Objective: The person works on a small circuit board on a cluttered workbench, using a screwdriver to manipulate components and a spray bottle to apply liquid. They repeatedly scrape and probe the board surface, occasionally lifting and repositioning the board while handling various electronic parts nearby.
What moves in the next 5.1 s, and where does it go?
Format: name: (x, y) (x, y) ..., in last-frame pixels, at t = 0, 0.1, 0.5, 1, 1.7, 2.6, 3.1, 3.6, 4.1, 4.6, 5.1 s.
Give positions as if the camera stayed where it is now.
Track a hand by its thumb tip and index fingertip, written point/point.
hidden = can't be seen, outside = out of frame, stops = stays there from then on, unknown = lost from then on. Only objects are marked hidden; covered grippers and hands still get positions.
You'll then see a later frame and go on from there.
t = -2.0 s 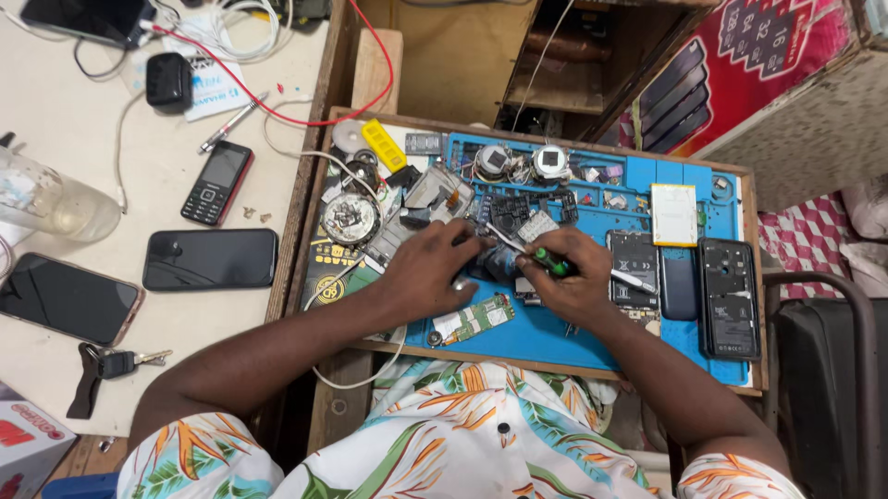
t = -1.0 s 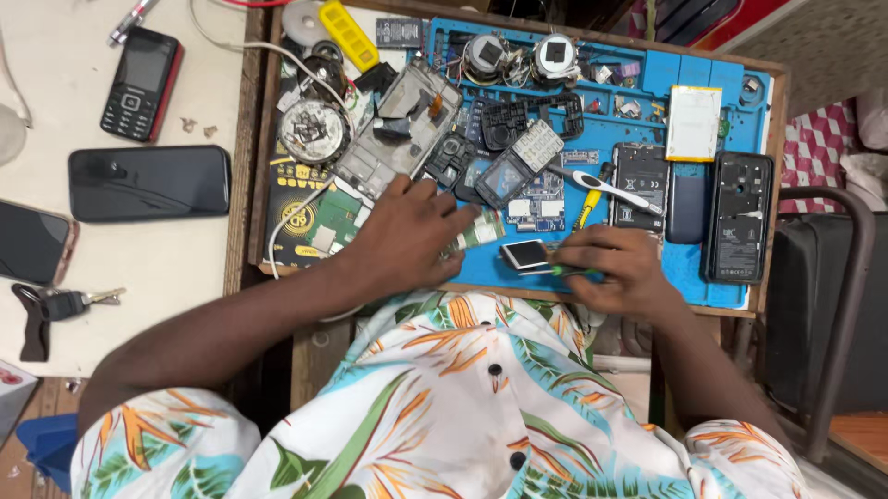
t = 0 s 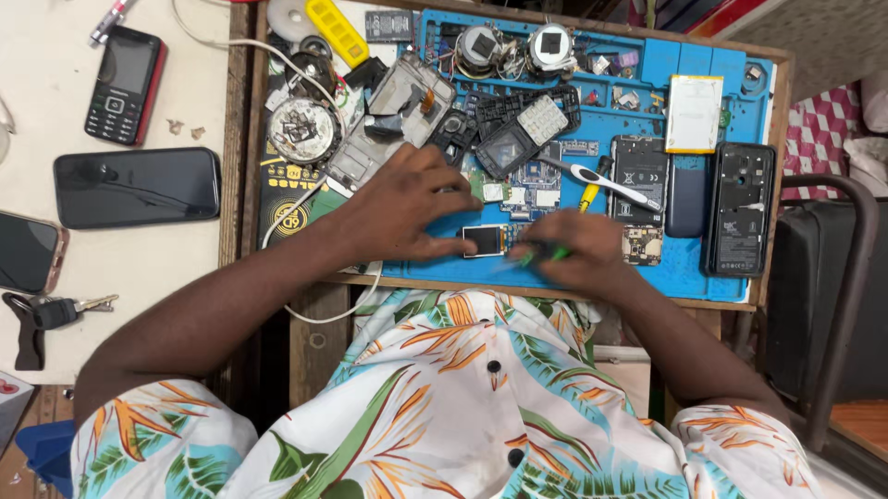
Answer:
small phone circuit board with screen: (497, 240) (501, 234) (497, 233) (489, 230) (487, 237) (482, 233) (482, 234) (484, 230) (490, 228) (491, 230) (486, 223)
green-handled screwdriver: (547, 251) (576, 216) (549, 227) (545, 234) (561, 206) (557, 213) (556, 214) (556, 215) (561, 213) (566, 210) (569, 195)
narrow green and white circuit board: (479, 189) (484, 188) (484, 193) (472, 167) stops
left hand: (469, 256)/(474, 210) (464, 269)/(483, 210) (457, 255)/(493, 219) (454, 241)/(478, 226) (456, 274)/(470, 227) (450, 252)/(446, 213) (459, 270)/(467, 212) (471, 251)/(465, 211) (460, 250)/(460, 216) (472, 255)/(484, 204) (469, 251)/(472, 208)
right hand: (522, 252)/(525, 239) (543, 209)/(556, 201) (524, 229)/(530, 215) (516, 237)/(525, 216) (539, 212)/(544, 195) (533, 213)/(542, 197) (533, 215)/(539, 197) (534, 216)/(540, 198) (536, 217)/(541, 197) (537, 215)/(550, 195) (544, 197)/(549, 183)

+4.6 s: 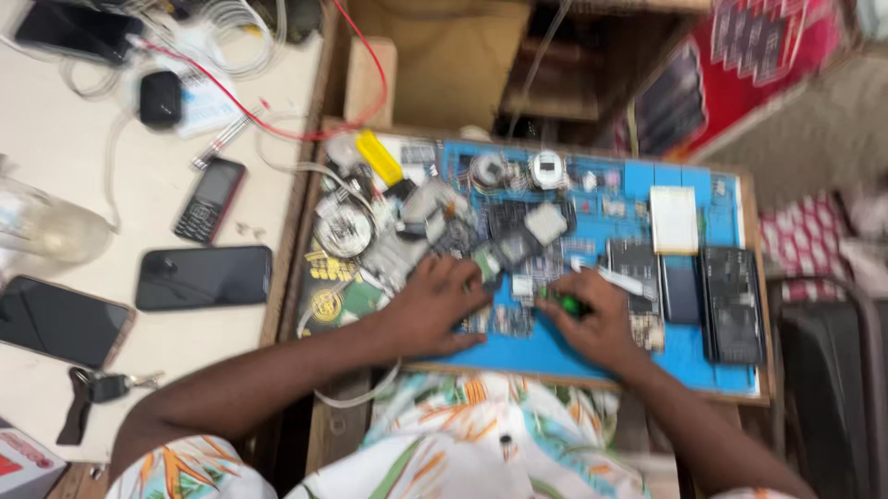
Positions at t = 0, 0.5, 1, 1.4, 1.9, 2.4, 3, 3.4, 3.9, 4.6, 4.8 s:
small phone circuit board with screen: (497, 320) (492, 314) (492, 313) (482, 322) (483, 323) (485, 319) (476, 318) (483, 309) (472, 315) (479, 300) (492, 303)
green-handled screwdriver: (563, 302) (564, 286) (562, 278) (536, 286) stops
white and grey toothbrush: (590, 272) (590, 272) (590, 272) (594, 253) (584, 254) (565, 259) (562, 261) (563, 257) (558, 267) (564, 271) (571, 257)
narrow green and white circuit board: (483, 263) (483, 263) (483, 263) (462, 262) (466, 251) stops
left hand: (480, 344)/(489, 296) (477, 340)/(478, 300) (484, 340)/(477, 269) (483, 309)/(484, 265) (487, 301)/(488, 261) (476, 335)/(484, 304) (469, 328)/(477, 290) (471, 333)/(466, 306) (448, 305)/(440, 303) (497, 345)/(485, 334) (488, 346)/(485, 303)
right hand: (539, 304)/(549, 287) (544, 289)/(547, 277) (551, 279)/(547, 262) (586, 261)/(579, 240) (576, 257)/(577, 238) (556, 264)/(554, 245) (550, 268)/(550, 253) (556, 264)/(554, 248) (550, 274)/(548, 261) (554, 267)/(555, 256) (560, 257)/(565, 249)

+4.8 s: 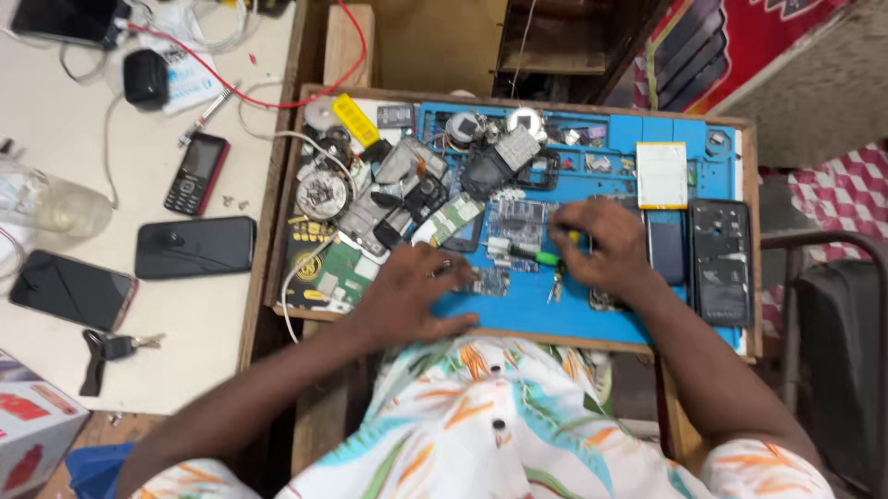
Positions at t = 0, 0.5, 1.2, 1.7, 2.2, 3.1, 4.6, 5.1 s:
white and grey toothbrush: (562, 230) (560, 255) (528, 271) (523, 269) (524, 264) (555, 239) (542, 261) (537, 265)
left hand: (472, 325)/(469, 280) (467, 293)/(458, 258) (464, 294)/(454, 256) (463, 295)/(452, 259) stops
right hand: (552, 230)/(557, 221) (553, 261)/(554, 248) (533, 280)/(518, 271) (530, 282)/(513, 267) (527, 279)/(514, 266) (539, 251)/(535, 235) (542, 277)/(520, 263) (539, 282)/(517, 263)

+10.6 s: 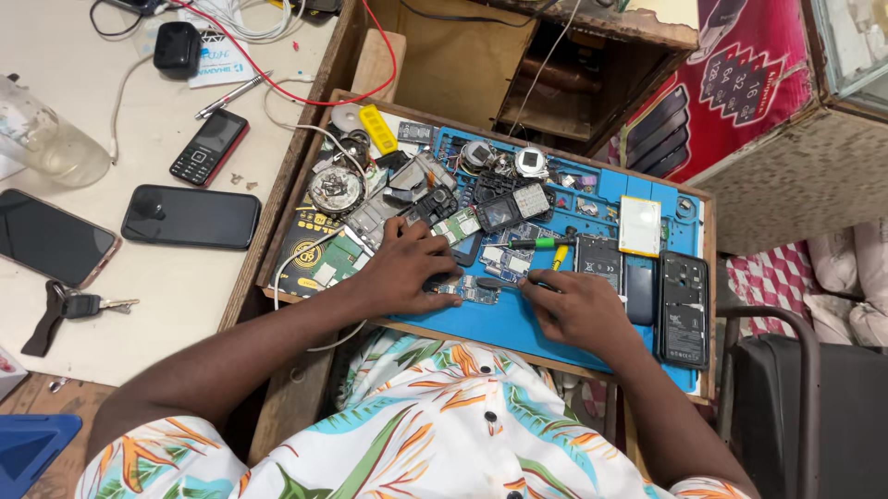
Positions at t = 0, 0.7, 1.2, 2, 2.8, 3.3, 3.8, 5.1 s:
right hand: (539, 307)/(523, 286) (530, 305)/(517, 288) (530, 307)/(514, 287) (529, 308)/(515, 291) (531, 309)/(518, 293) (529, 314)/(511, 296) (532, 311)/(517, 294) (520, 319)/(506, 298)

